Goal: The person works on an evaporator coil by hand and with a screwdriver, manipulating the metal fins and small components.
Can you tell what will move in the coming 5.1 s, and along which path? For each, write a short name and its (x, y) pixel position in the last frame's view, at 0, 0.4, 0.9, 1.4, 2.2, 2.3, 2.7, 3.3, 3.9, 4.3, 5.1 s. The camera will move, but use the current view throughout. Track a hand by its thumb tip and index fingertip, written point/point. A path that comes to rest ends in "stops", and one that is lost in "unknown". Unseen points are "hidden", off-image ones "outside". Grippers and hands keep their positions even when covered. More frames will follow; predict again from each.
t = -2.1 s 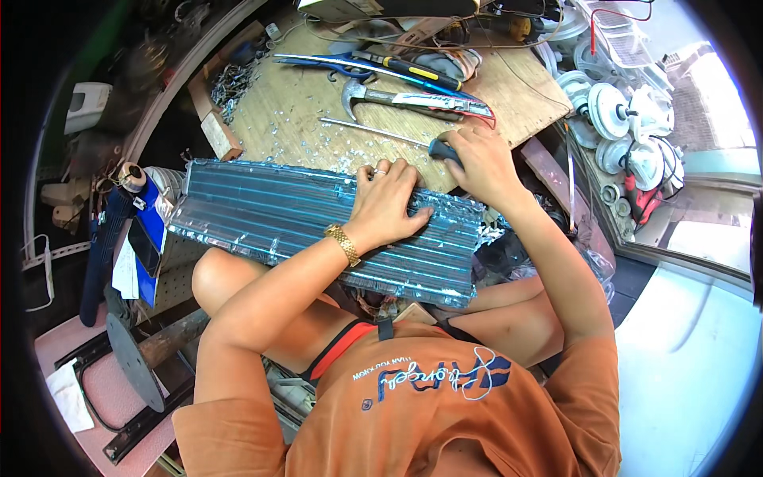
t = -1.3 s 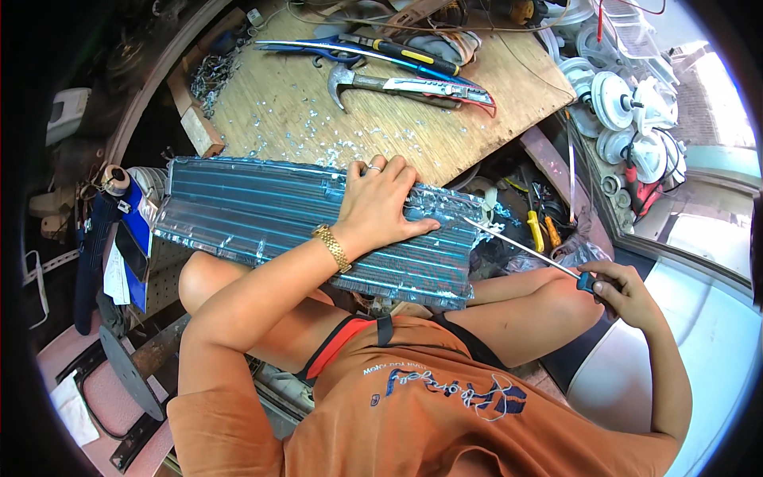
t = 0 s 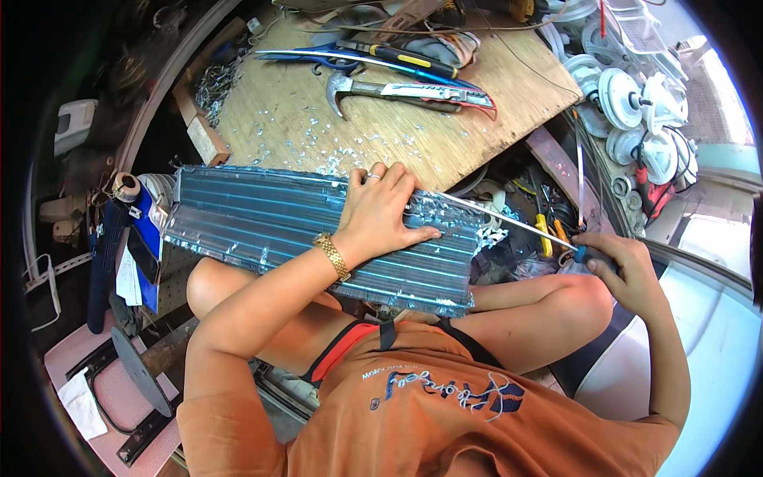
long screwdriver with blue and black handle: (536, 231) (459, 170) (365, 132) stops
red utility knife: (439, 94) (439, 94) (468, 98) (497, 135) (540, 206) (544, 205) (547, 208) (566, 225) (601, 236) (558, 220) (426, 120)
left hand: (436, 238)/(414, 191) (430, 237)/(407, 186) (398, 204)/(400, 182) (401, 193)/(407, 181) stops
right hand: (592, 268)/(581, 239) (526, 202)/(505, 175) (406, 92)/(397, 77) (457, 195)/(460, 183) (460, 216)/(448, 207) (462, 216)/(452, 207) (462, 217)/(455, 207) (482, 222)/(482, 217) (541, 240)/(534, 231) (464, 214)/(472, 203) (567, 232)/(567, 218)

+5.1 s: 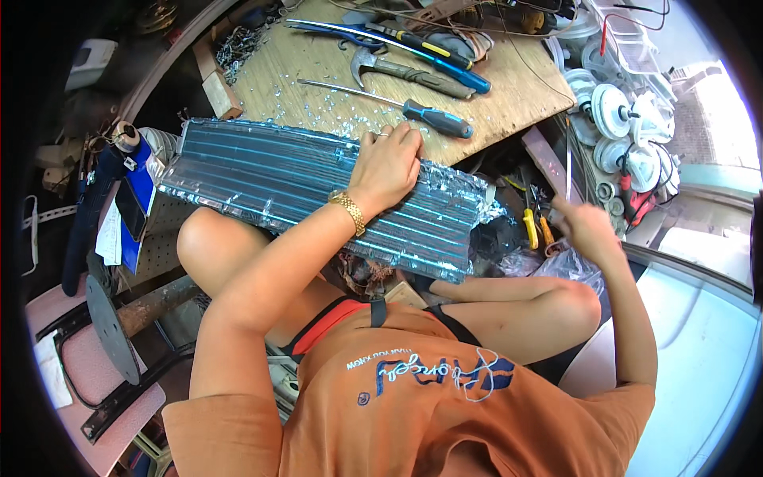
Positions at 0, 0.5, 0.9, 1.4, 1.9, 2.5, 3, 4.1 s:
long screwdriver with blue and black handle: (387, 103) (387, 103) (429, 107) (533, 255) (536, 247) (527, 227) (540, 245) (547, 239)
red utility knife: (439, 98) (368, 56) (376, 56) stops
left hand: (413, 157)/(414, 149) (411, 160)/(413, 152) (410, 157)/(412, 141) (428, 205)/(424, 162) (427, 210)/(419, 163) (428, 211)/(421, 166) (428, 208)/(420, 164) (431, 196)/(432, 163)
right hand: (555, 216)/(556, 204) (381, 70)/(376, 52) (478, 148)/(487, 129) (589, 292)/(597, 282) (581, 288)/(577, 270) (584, 259)/(579, 235) (591, 285)/(587, 270) (588, 285)/(588, 268)

